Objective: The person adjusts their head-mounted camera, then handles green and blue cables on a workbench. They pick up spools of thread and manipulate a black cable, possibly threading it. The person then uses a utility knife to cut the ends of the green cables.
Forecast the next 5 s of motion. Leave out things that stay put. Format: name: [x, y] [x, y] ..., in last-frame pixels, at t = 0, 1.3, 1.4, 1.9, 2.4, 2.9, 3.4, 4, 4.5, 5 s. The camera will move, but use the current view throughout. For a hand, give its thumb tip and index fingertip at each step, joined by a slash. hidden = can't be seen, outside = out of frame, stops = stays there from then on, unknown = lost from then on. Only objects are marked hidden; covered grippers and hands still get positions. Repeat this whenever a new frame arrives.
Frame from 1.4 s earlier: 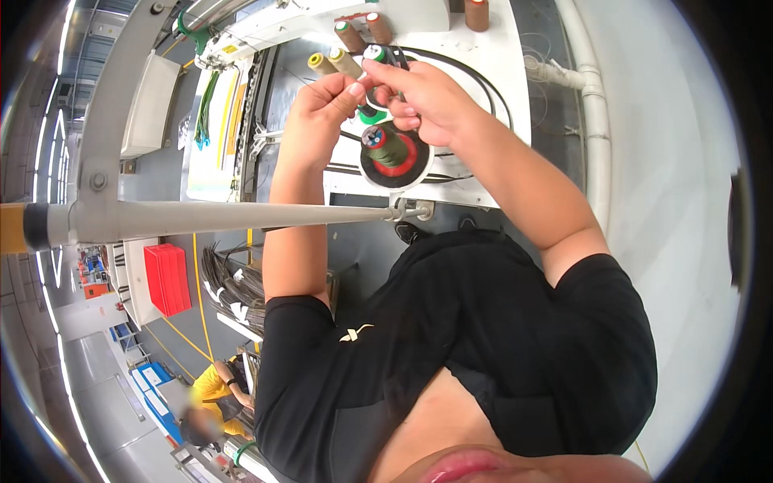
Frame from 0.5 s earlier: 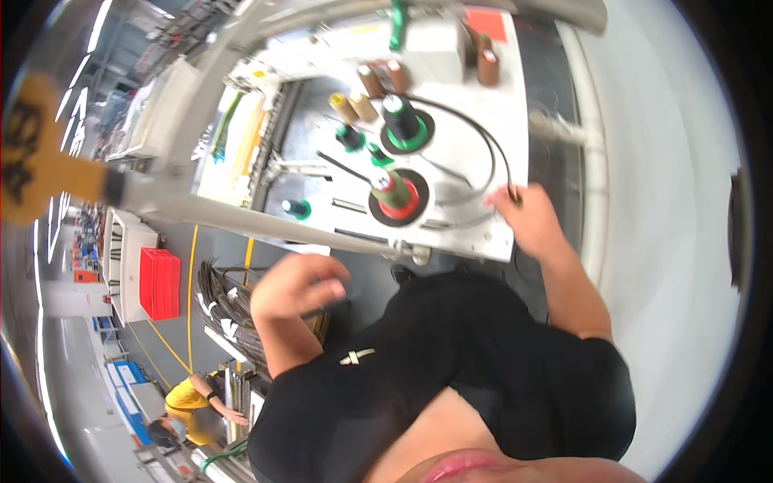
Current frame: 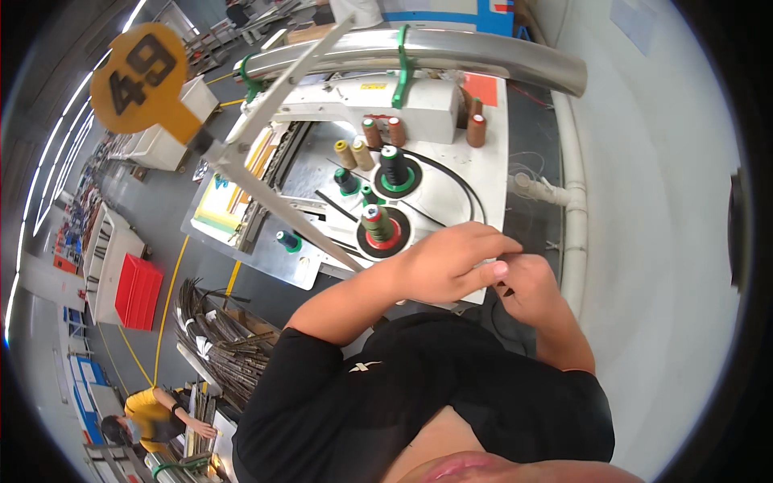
green and black thread snips: [502, 286] [518, 213] [529, 203] [487, 219] [490, 196] [481, 192] [488, 195] [504, 208] [472, 197] [463, 189]
thin strand of sewing thread: hidden [471, 215] [477, 209] [446, 206] [445, 194] [440, 185] [441, 200] [436, 195] [432, 191] [431, 190]
left hand: [503, 271]/[513, 247] [452, 215]/[451, 213] [453, 226]/[455, 219] [431, 218]/[455, 210] [437, 211]/[437, 195] [438, 198]/[436, 195] [430, 199]/[428, 202] [424, 197]/[424, 206] [432, 201]/[430, 204] [434, 199]/[427, 199]
right hand: [498, 274]/[494, 274] [485, 215]/[483, 220] [492, 205]/[492, 213] [455, 209]/[443, 199] [451, 190]/[447, 187] [445, 186]/[446, 182] [453, 196]/[455, 189] [458, 197]/[461, 184] [441, 197]/[442, 189] [438, 188]/[439, 188]

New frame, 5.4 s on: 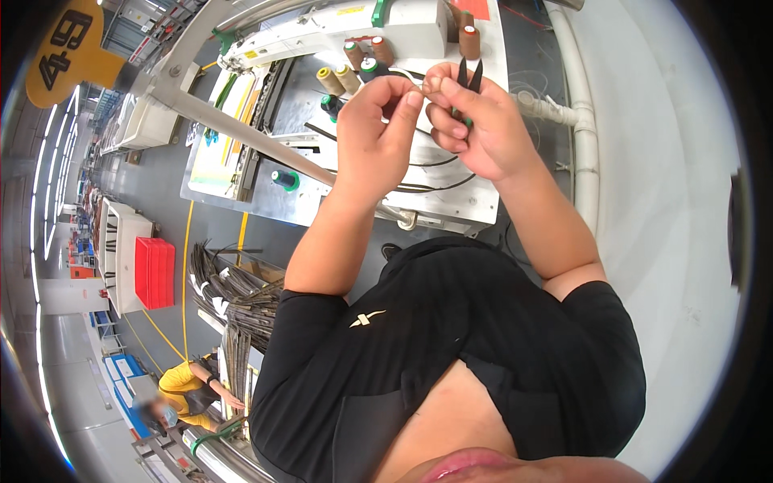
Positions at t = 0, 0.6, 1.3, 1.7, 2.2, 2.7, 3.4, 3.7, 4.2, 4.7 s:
green and black thread snips: [465, 92] [525, 82] [554, 79] [508, 103] [480, 109] [541, 98] [475, 99] [495, 101] [538, 110] [544, 126]
thin strand of sewing thread: [423, 89] [455, 70] [446, 87] [441, 98] [424, 115] [455, 98] [430, 107] [441, 103] [481, 108] hidden
left hand: [415, 94]/[414, 98] [411, 92]/[411, 97] [411, 94]/[406, 98] [405, 90]/[405, 95] [402, 89]/[400, 96] [397, 86]/[392, 92] [421, 99]/[415, 102] [419, 101]/[417, 102] [452, 117]/[452, 116] [400, 245]/[392, 239]
right hand: [449, 81]/[433, 85] [522, 55]/[507, 56] [548, 46]/[544, 41] [474, 95]/[472, 91] [449, 115]/[448, 118] [512, 93]/[515, 104] [436, 110]/[442, 116] [458, 108]/[467, 117] [499, 108]/[506, 116] [524, 125]/[526, 125]

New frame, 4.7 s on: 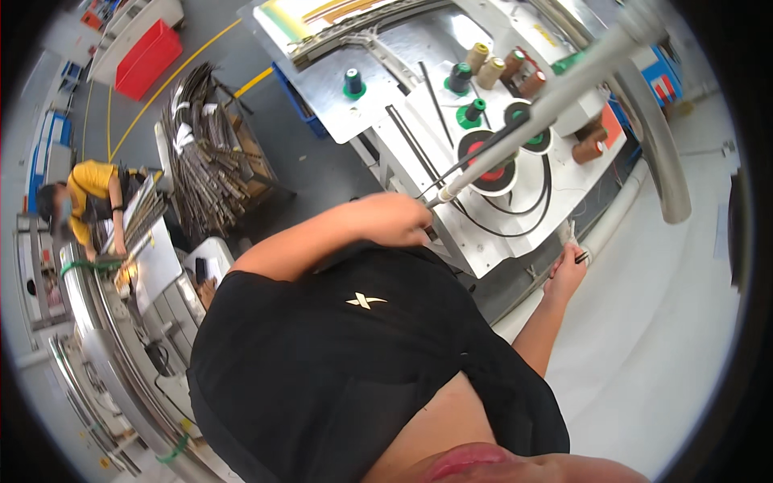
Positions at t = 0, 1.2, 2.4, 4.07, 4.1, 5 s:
green and black thread snips: [580, 258] [334, 100] hidden hidden hidden hidden
navy thread cone with green base: [353, 82] [353, 82] [305, 3] outside outside outside
left hand: [420, 241]/[416, 228] [264, 158]/[265, 154] [267, 20]/[275, 25] outside outside outside
right hand: [570, 244]/[570, 245] [327, 99]/[336, 98] outside outside outside outside

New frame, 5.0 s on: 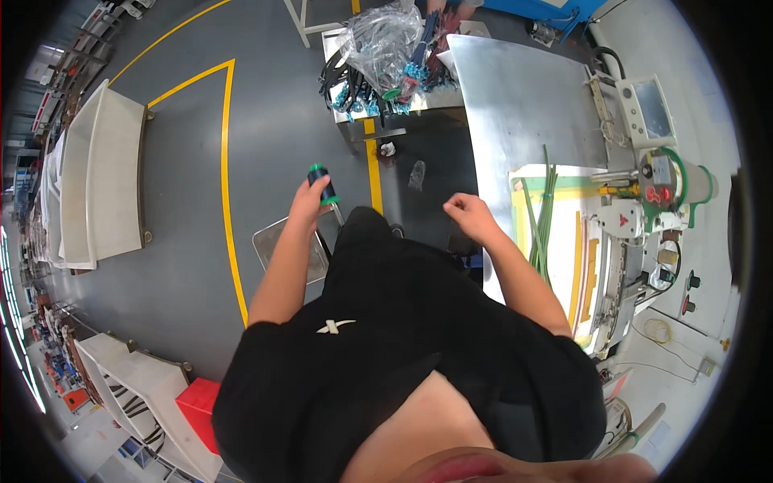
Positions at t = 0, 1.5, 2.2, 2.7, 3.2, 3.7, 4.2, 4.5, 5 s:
square metal stool: [294, 250] [304, 281] [290, 235] [298, 252] hidden hidden hidden hidden hidden
left hand: [326, 176]/[326, 178] [473, 186]/[477, 180] [506, 262]/[530, 265] [489, 278]/[507, 284] [488, 282]/[505, 287] [492, 275]/[508, 277] [459, 177]/[463, 166] [447, 179]/[445, 172] [507, 181]/[518, 174]
right hand: [446, 208]/[449, 212] [334, 294]/[325, 295] [311, 249]/[296, 252] [348, 246]/[342, 246] [396, 278]/[391, 280] [454, 309]/[454, 311] [450, 298]/[444, 306] [459, 286]/[459, 294] [497, 277]/[515, 280]

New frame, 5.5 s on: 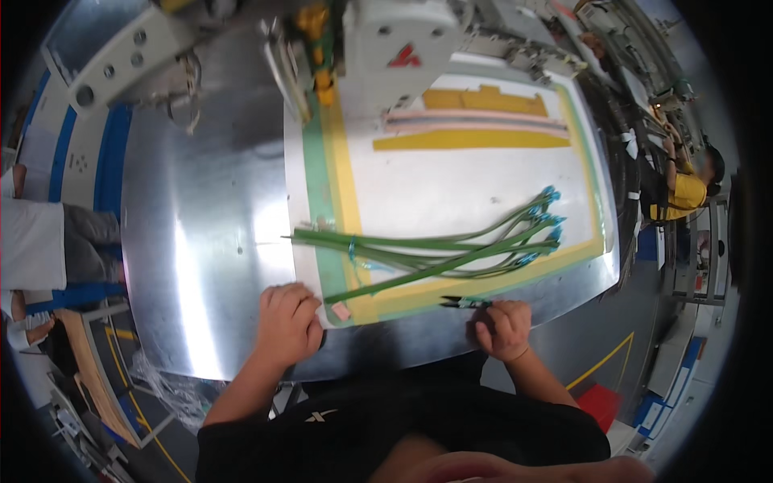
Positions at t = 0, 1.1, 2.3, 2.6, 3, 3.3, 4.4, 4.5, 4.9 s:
metal bobbin case: hidden hidden hidden hidden hidden [476, 367] [449, 269] [439, 266] [427, 280]
left hand: [311, 317]/[317, 303] [371, 373]/[385, 339] [376, 373]/[387, 340] [378, 372]/[389, 337] [394, 356]/[391, 328] [433, 374]/[429, 349] [430, 268]/[442, 272] [427, 268]/[439, 268] [408, 276]/[428, 273]
right hand: [480, 324]/[491, 311] [412, 358]/[416, 352] [414, 356]/[418, 349] [403, 347]/[407, 342] [440, 320]/[443, 322] [481, 372]/[483, 368] [445, 267]/[441, 254] [435, 279]/[432, 263] [428, 289]/[426, 273]

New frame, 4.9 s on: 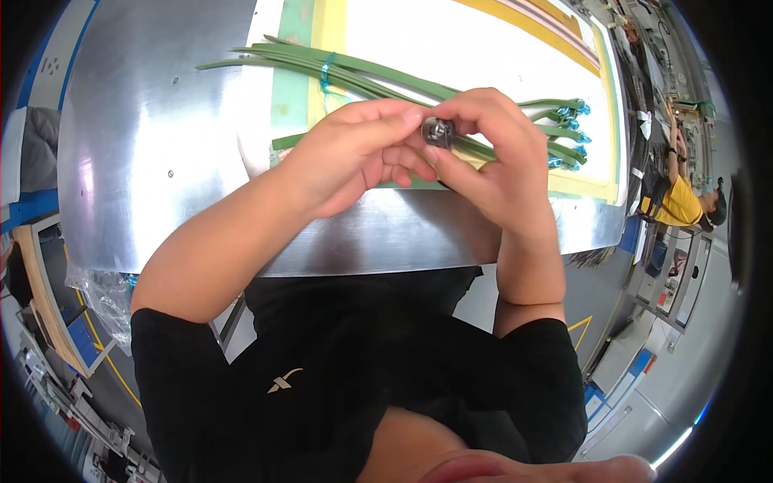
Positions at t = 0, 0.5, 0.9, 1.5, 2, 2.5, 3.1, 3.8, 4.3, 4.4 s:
metal bobbin case: [438, 132] [439, 127] [467, 116] [449, 111] [569, 74] [400, 170] stops
bobbin of navy thread: hidden hidden [406, 110] [392, 104] [325, 46] [381, 93] hidden hidden [450, 240] [456, 239]
left hand: [412, 115]/[439, 124] [418, 121]/[432, 116] [411, 124]/[411, 97] [396, 123]/[397, 97] [341, 61]/[332, 46] [379, 105]/[396, 62] [407, 141]/[433, 99] [471, 236]/[518, 207] [108, 244]/[97, 239] [77, 248]/[79, 247]
right hand: [438, 144]/[442, 112] [435, 147]/[443, 108] [450, 127]/[471, 99] [437, 125]/[437, 97] [544, 74]/[556, 56] [418, 154]/[428, 114] [486, 99]/[484, 103] [584, 176]/[554, 134] [456, 250]/[451, 244] [464, 242]/[458, 243]

